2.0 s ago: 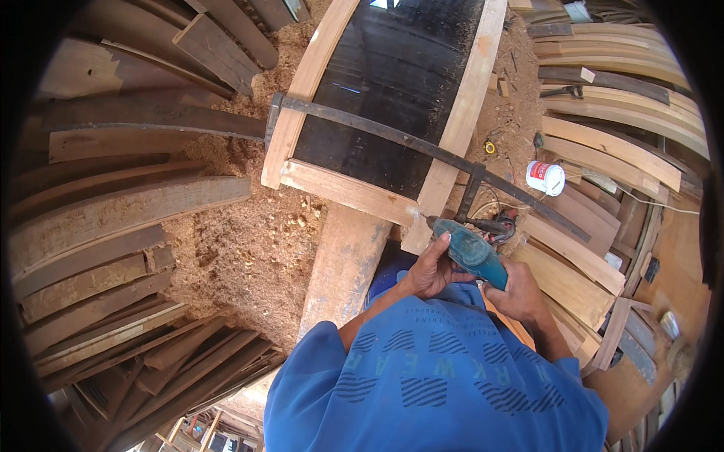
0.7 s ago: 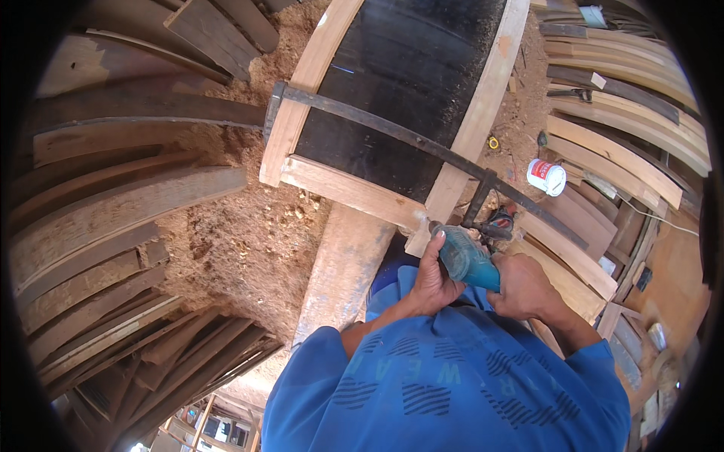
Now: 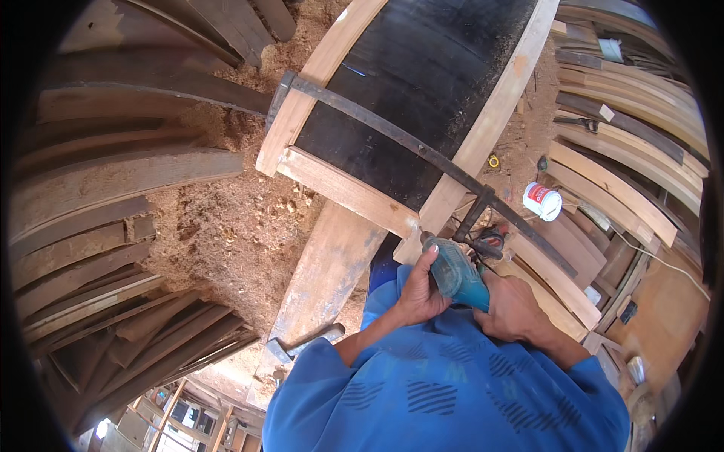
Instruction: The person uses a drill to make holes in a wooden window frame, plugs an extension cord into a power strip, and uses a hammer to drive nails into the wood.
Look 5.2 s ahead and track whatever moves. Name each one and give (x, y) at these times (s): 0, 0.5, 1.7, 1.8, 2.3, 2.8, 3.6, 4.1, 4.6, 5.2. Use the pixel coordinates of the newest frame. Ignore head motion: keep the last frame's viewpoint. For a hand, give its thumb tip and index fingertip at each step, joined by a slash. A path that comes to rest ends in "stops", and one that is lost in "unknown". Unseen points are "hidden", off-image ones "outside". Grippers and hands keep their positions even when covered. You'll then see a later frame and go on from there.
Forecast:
right hand: (480, 312)/(491, 290) (480, 307)/(490, 289) (492, 292)/(494, 282) (492, 289)/(494, 281) (482, 281)/(485, 269) (488, 283)/(488, 272) (488, 313)/(494, 292) (488, 309)/(495, 293) (482, 311)/(491, 291) (490, 296)/(492, 289)

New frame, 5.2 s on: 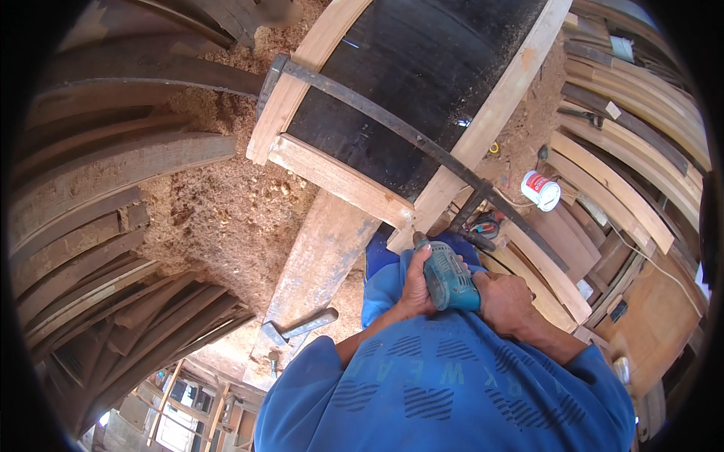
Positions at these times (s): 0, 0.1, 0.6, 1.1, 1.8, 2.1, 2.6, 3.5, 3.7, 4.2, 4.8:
teal corded electric drill: (448, 278) (448, 277) (449, 274) (447, 274) (441, 260) (453, 274) (445, 202) (295, 144) (287, 149) (285, 147) (269, 136)
left hand: (426, 245)/(453, 251) (425, 245)/(452, 251) (426, 245)/(454, 249) (425, 245)/(453, 249) (415, 235)/(441, 235) (430, 246)/(456, 247) (292, 193)/(291, 192) (294, 143)/(298, 140) stops
right hand: (480, 295)/(483, 287) (480, 294)/(483, 286) (482, 291)/(485, 282) (479, 290)/(482, 282) (468, 279)/(472, 263) (488, 293)/(487, 280) (477, 256)/(477, 226) (324, 175)/(328, 157) (314, 181)/(320, 160) (312, 176)/(317, 156) (295, 151)/(304, 128)

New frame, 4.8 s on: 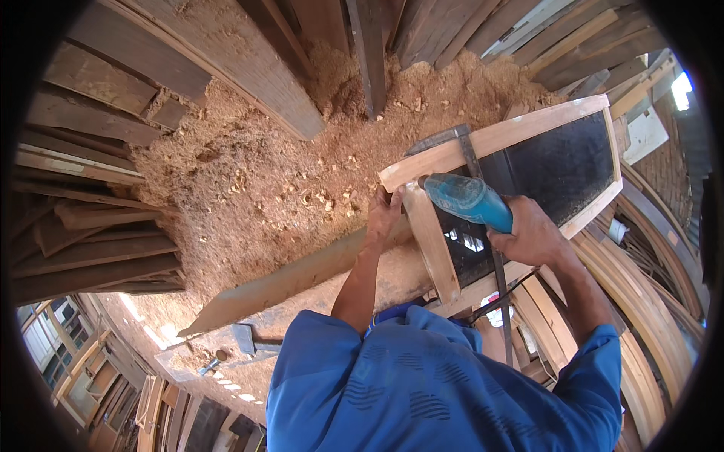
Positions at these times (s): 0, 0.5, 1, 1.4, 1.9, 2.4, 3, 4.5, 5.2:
teal corded electric drill: (467, 200) (464, 199) (458, 195) (459, 193) (460, 194) (461, 195) (459, 192) (483, 189) (471, 193)
right hand: (496, 234)/(500, 220) (496, 230)/(498, 209) (493, 220)/(496, 202) (498, 215)/(497, 195) (501, 214)/(500, 197) (504, 214)/(500, 192) (502, 209)/(495, 184) (518, 223)/(518, 207) (503, 228)/(504, 214)

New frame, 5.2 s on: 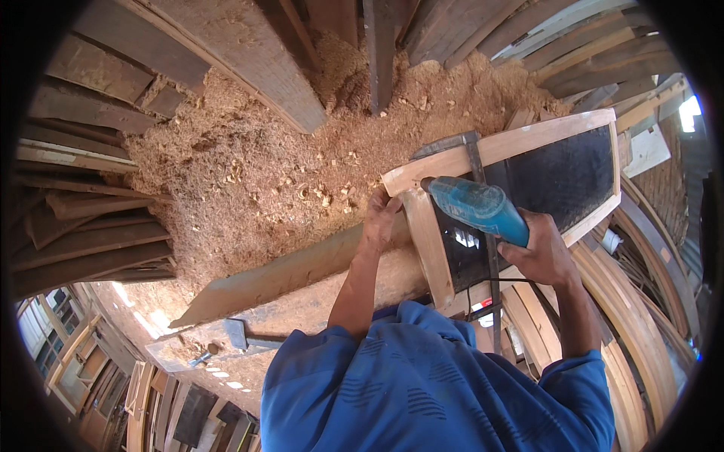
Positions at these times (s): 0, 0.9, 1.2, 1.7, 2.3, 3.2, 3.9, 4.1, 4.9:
teal corded electric drill: (477, 207) (549, 307) (544, 327) (522, 338) (510, 310) (514, 293) (504, 269) (504, 266) (471, 233)
left hand: (402, 197)/(399, 185) (404, 216)/(382, 180) (434, 285)/(442, 245) (426, 256)/(415, 213) (379, 177)/(376, 174) (380, 180)/(379, 176) (379, 185)/(376, 183) (378, 188)/(378, 188) (401, 201)/(396, 195)
right hand: (506, 246)/(508, 231) (539, 343)/(541, 333) (531, 356)/(534, 347) (509, 365)/(510, 357) (499, 345)/(501, 334) (504, 331)/(507, 320) (503, 311)/(504, 294) (504, 308)/(505, 293) (484, 277)/(484, 259)

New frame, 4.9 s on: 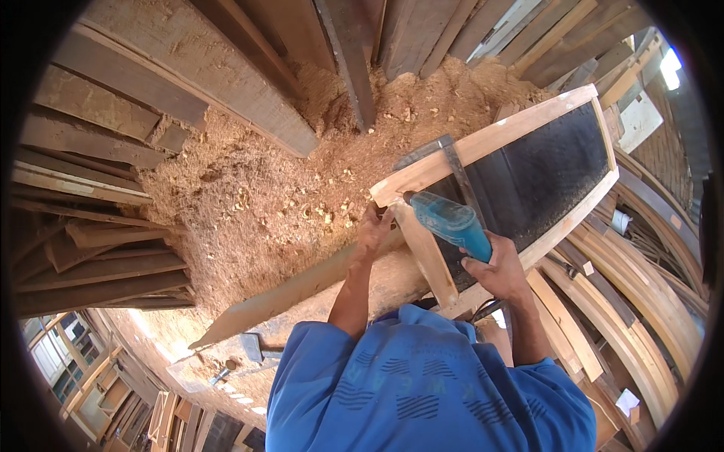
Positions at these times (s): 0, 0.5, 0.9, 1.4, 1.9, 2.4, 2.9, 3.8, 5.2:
teal corded electric drill: (451, 223) (449, 222) (436, 204) (432, 202) (435, 202) (436, 205) (433, 206) (432, 205) (499, 217)
left hand: (392, 207)/(388, 203) (394, 208)/(387, 202) (398, 213)/(381, 207) (405, 217)/(375, 203) (404, 218)/(381, 205) (404, 219)/(380, 206) (402, 219)/(380, 205) (404, 220)/(378, 207) (391, 216)/(378, 207)
right hand: (470, 262)/(470, 246) (470, 257)/(471, 246) (471, 233)/(481, 219) (472, 223)/(476, 209) (476, 222)/(474, 203) (477, 221)/(476, 204) (474, 222)/(474, 202) (473, 220)/(472, 200) (525, 264)/(527, 245)

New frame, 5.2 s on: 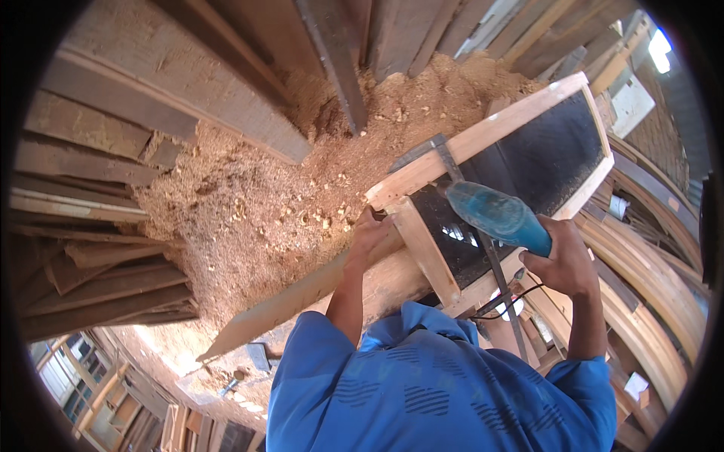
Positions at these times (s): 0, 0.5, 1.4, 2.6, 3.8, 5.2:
teal corded electric drill: (498, 216) (556, 313) (494, 411) (453, 400) (555, 387) (559, 260)
left hand: (390, 218)/(378, 210) (400, 240)/(381, 226) (429, 268)/(424, 255) (431, 337)/(422, 333) (494, 301)/(497, 296) (501, 326)/(503, 321)
right hand: (526, 261)/(527, 241) (545, 348)/(547, 337) (482, 416)/(481, 414) (445, 407)/(446, 407) (544, 394)/(544, 392) (557, 270)/(555, 270)

